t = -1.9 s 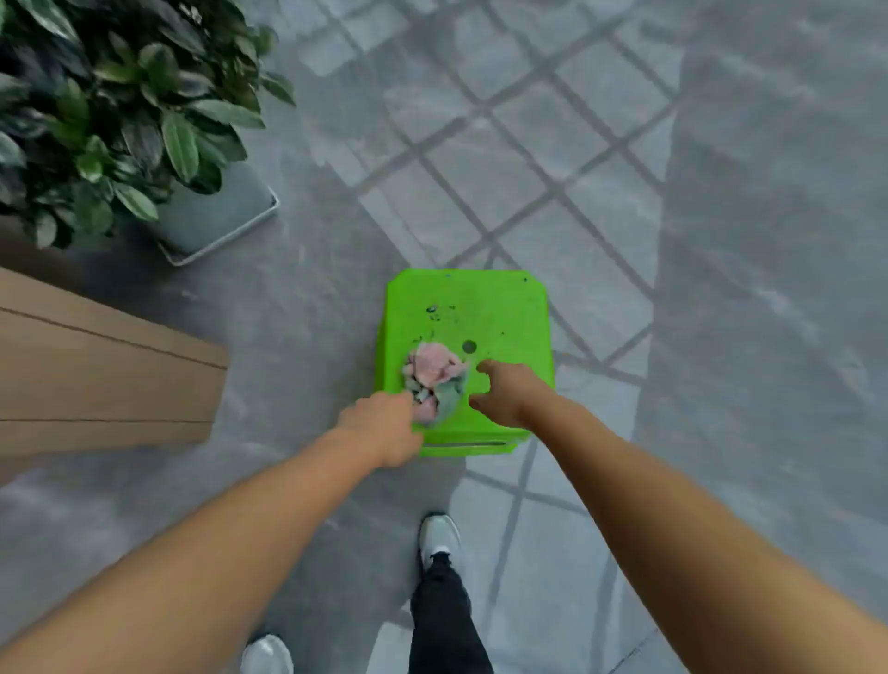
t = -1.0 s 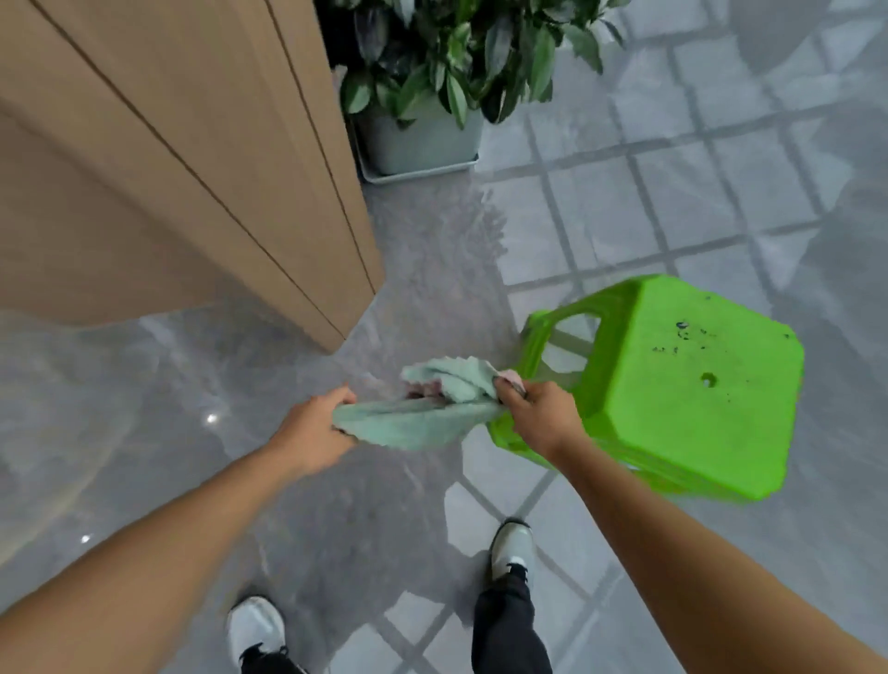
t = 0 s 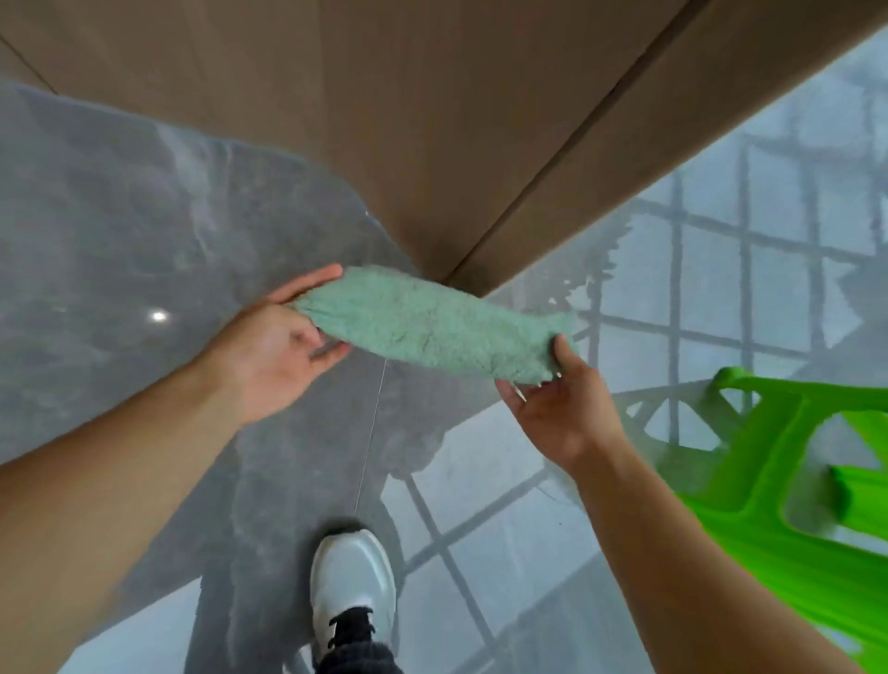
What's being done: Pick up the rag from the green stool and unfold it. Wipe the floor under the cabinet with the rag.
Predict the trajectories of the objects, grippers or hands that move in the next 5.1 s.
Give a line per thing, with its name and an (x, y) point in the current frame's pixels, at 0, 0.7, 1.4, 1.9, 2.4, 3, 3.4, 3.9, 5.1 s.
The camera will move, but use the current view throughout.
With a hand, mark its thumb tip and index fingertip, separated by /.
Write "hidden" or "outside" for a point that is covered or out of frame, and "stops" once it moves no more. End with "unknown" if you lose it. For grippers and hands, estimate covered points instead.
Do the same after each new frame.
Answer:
green and pink rag: (433, 327) (469, 345) (511, 326) (499, 320) (516, 302) (521, 301) (448, 349) (494, 320) (381, 280)
left hand: (324, 357)/(348, 278) (427, 397)/(424, 370) (377, 349)/(365, 310) (375, 342)/(367, 301) (374, 347)/(367, 305) (373, 345)/(366, 306) (376, 343)/(368, 303) (374, 347)/(367, 305) (291, 343)/(284, 305)
right hand: (549, 345)/(528, 334) (437, 359)/(494, 329) (540, 307)/(578, 303) (515, 296)/(570, 280) (479, 308)/(553, 256) (485, 301)/(559, 257) (415, 367)/(492, 303) (467, 320)/(543, 268) (353, 285)/(369, 240)

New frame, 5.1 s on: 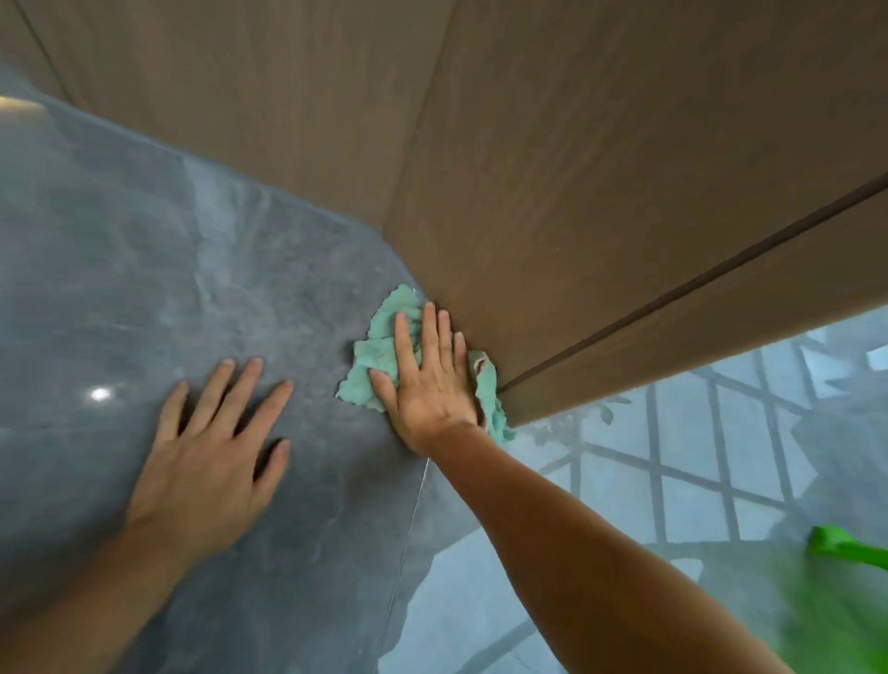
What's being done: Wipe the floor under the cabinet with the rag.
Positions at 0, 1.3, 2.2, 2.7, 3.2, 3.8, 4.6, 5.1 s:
green and pink rag: (413, 364) (505, 475) (554, 422) (599, 381) (656, 365) (446, 429) (434, 361) (351, 238)
left hand: (278, 443)/(276, 387) (267, 442)/(256, 387) (400, 455)/(322, 404) (404, 448)/(338, 400) (263, 353)/(197, 308) (400, 444)/(333, 392) (372, 481)/(333, 420) (323, 483)/(312, 417)
right hand: (377, 368)/(405, 313) (453, 509)/(459, 443) (517, 436)/(596, 412) (585, 388)/(638, 358) (592, 384)/(618, 367) (407, 529)/(415, 480) (375, 414)/(374, 370) (300, 271)/(296, 229)

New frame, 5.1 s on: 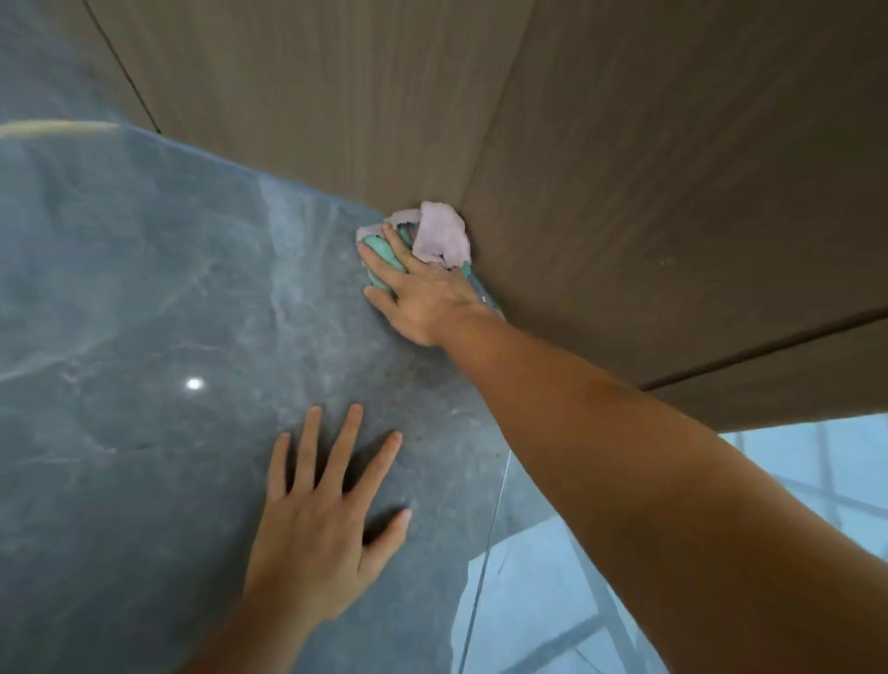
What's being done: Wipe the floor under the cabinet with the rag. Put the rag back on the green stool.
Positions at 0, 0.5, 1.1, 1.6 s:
green and pink rag: (423, 250) (619, 478) hidden hidden
right hand: (373, 287)/(368, 243) (591, 527)/(590, 501) unknown

